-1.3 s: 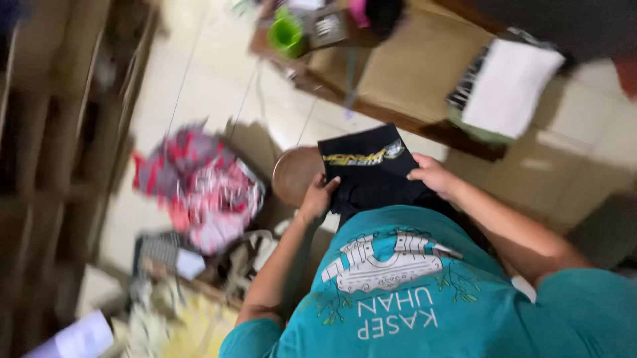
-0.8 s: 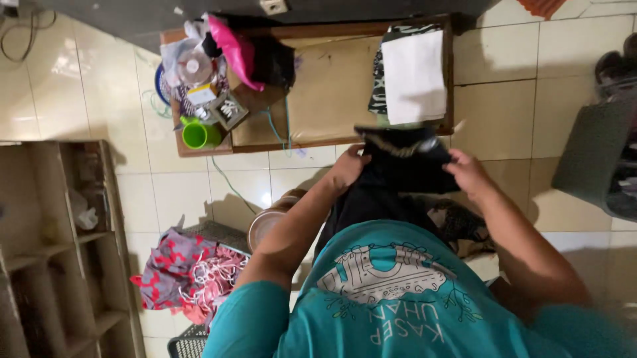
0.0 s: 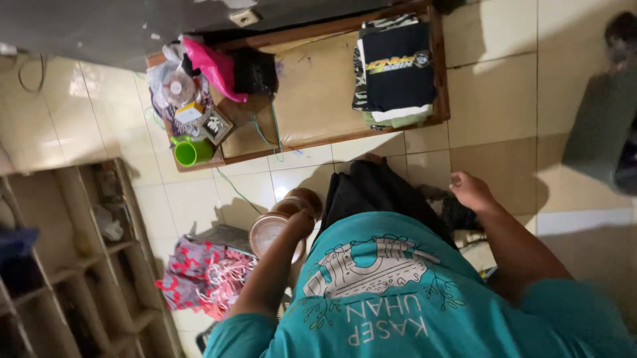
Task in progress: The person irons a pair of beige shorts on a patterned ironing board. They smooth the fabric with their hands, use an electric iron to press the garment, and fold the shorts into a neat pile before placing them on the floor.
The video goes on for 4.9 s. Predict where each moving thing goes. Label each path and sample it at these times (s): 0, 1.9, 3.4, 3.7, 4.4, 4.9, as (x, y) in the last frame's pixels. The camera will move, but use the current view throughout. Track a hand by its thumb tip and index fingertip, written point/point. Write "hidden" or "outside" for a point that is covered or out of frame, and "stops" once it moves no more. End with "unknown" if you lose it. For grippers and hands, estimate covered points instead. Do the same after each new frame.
beige shorts with 46 print: hidden (459, 269) outside outside outside outside
left hand: (320, 210)/(321, 204) (354, 187)/(353, 183) outside outside outside outside
right hand: (449, 185)/(453, 177) (434, 277)/(439, 283) outside unknown

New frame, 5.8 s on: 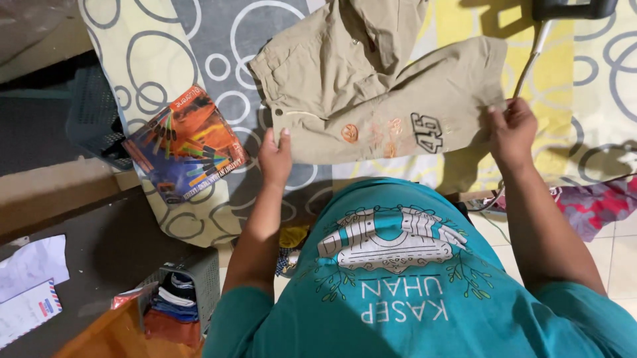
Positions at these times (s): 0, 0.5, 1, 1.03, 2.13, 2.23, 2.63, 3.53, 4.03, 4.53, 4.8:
beige shorts with 46 print: (373, 92) (374, 109) (376, 94) (376, 91) (361, 96) (363, 89) (368, 81) (344, 75) (350, 57) (363, 71) (371, 64)
left hand: (286, 132)/(285, 133) (281, 132)/(275, 133) (264, 86)/(259, 77) (258, 83)/(253, 73) (272, 71)/(282, 72) (266, 73)/(276, 73) (263, 79)/(266, 74) (282, 116)/(276, 117) (374, 81)/(389, 76) (354, 78)/(350, 67) (352, 72)/(356, 60)
right hand: (493, 108)/(501, 117) (492, 127)/(504, 122) (509, 62)/(519, 61) (510, 60)/(519, 60) outside outside outside (434, 92)/(434, 72) (443, 86)/(453, 66) (492, 77)/(493, 62) (507, 40)/(510, 38)

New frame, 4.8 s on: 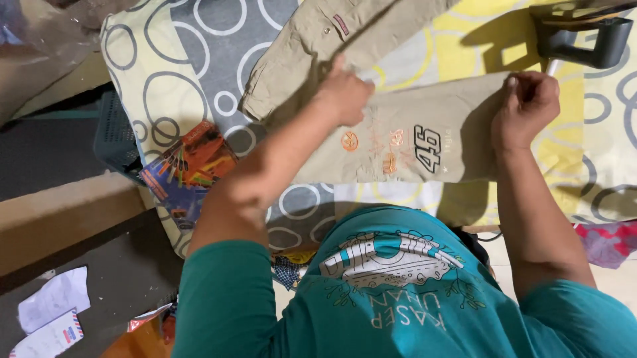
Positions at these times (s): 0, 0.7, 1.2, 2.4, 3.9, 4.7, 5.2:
beige shorts with 46 print: (376, 101) (370, 68) (358, 89) (362, 100) (339, 106) (346, 107) (329, 111)
electric iron: (581, 36) (581, 36) (581, 36) (581, 36) (496, 90) (508, 78) (435, 96)
left hand: (357, 108)/(361, 95) (310, 105)/(308, 95) (295, 145)/(289, 142) (290, 139)/(280, 143) (293, 155)/(280, 145) (290, 151)/(276, 142) (289, 152)/(277, 145)
right hand: (515, 80)/(518, 79) (496, 100)/(524, 79) (505, 134)/(502, 115) (513, 77)/(518, 84) (509, 63)/(517, 80) (510, 49)/(532, 54) (418, 99)/(457, 86)

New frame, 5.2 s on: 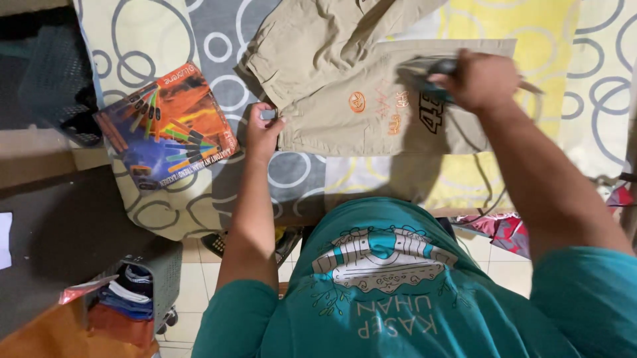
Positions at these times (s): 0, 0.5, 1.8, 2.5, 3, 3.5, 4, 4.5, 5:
beige shorts with 46 print: (353, 65) (363, 59) (355, 71) (355, 75) stops
electric iron: (443, 78) (439, 56) (441, 118) (467, 150) (342, 149) (317, 141) (301, 142) (305, 123) (307, 165)
left hand: (283, 119)/(271, 109) (279, 117)/(270, 111) (282, 116)/(273, 110) (283, 116)/(272, 112) (276, 119)/(269, 112) (242, 160)/(242, 156) stops
right hand: (429, 77)/(464, 71) (416, 53)/(448, 58) (433, 116)/(463, 117) (456, 149)/(489, 148) (333, 153)/(355, 142) (306, 145)/(331, 132) (284, 148)/(308, 132) (290, 130)/(318, 125) (306, 176)/(322, 159)

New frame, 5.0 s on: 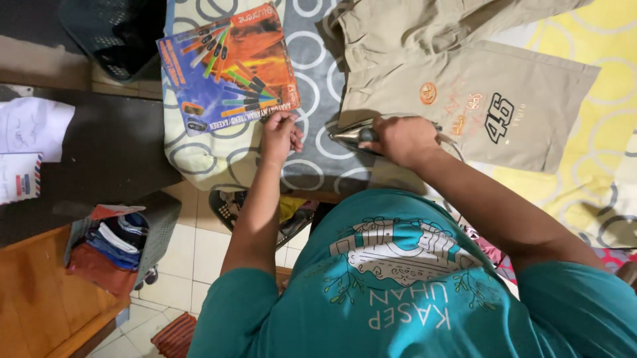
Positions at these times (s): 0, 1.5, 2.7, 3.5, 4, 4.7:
beige shorts with 46 print: (448, 58) (450, 55) (453, 52) (449, 53) (443, 62) (468, 59)
electric iron: (370, 137) (447, 114) (556, 99) (614, 147) (625, 156) (625, 156)
left hand: (293, 118)/(297, 118) (343, 115)/(337, 100) (343, 114)/(336, 102) (343, 114)/(336, 102) (355, 106)/(341, 84) outside
right hand: (369, 147)/(387, 134) (453, 107)/(474, 113) (573, 75)/(591, 97) (619, 122)/outside (543, 167)/(559, 148) outside

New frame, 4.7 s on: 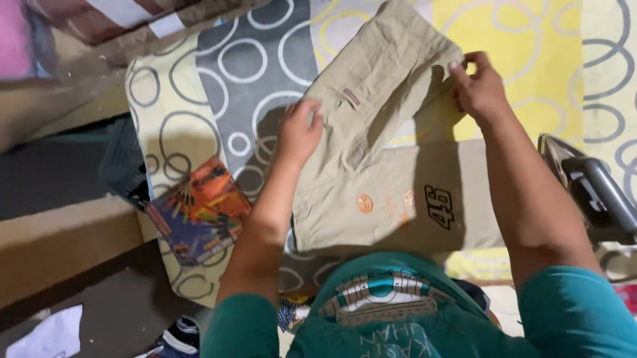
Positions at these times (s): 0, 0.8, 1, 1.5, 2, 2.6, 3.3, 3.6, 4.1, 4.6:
beige shorts with 46 print: (378, 154) (383, 149) (376, 154) (372, 155) (371, 158) (368, 157) (362, 164) (354, 164) (353, 160) (365, 160)
electric iron: (592, 189) (592, 189) (572, 183) (511, 96) (389, 21) (404, 26) (336, 121) (322, 112) (288, 154) (279, 173)
left hand: (317, 115)/(317, 104) (359, 19)/(354, 13) (315, 56)/(310, 71) (286, 139)/(281, 145) (281, 139)/(276, 143) (280, 140)/(276, 142) (262, 170)/(258, 156) (271, 179)/(268, 155) (271, 192)/(259, 182) (290, 195)/(287, 193)
right hand: (451, 64)/(466, 68) (472, 87)/(499, 61) (559, 163)/(598, 154) (509, 90)/(544, 102) (381, 9)/(412, 10) (398, 3)/(424, 13) (326, 113)/(350, 100) (311, 109)/(334, 96) (290, 156)/(303, 138) (274, 176)/(291, 160)

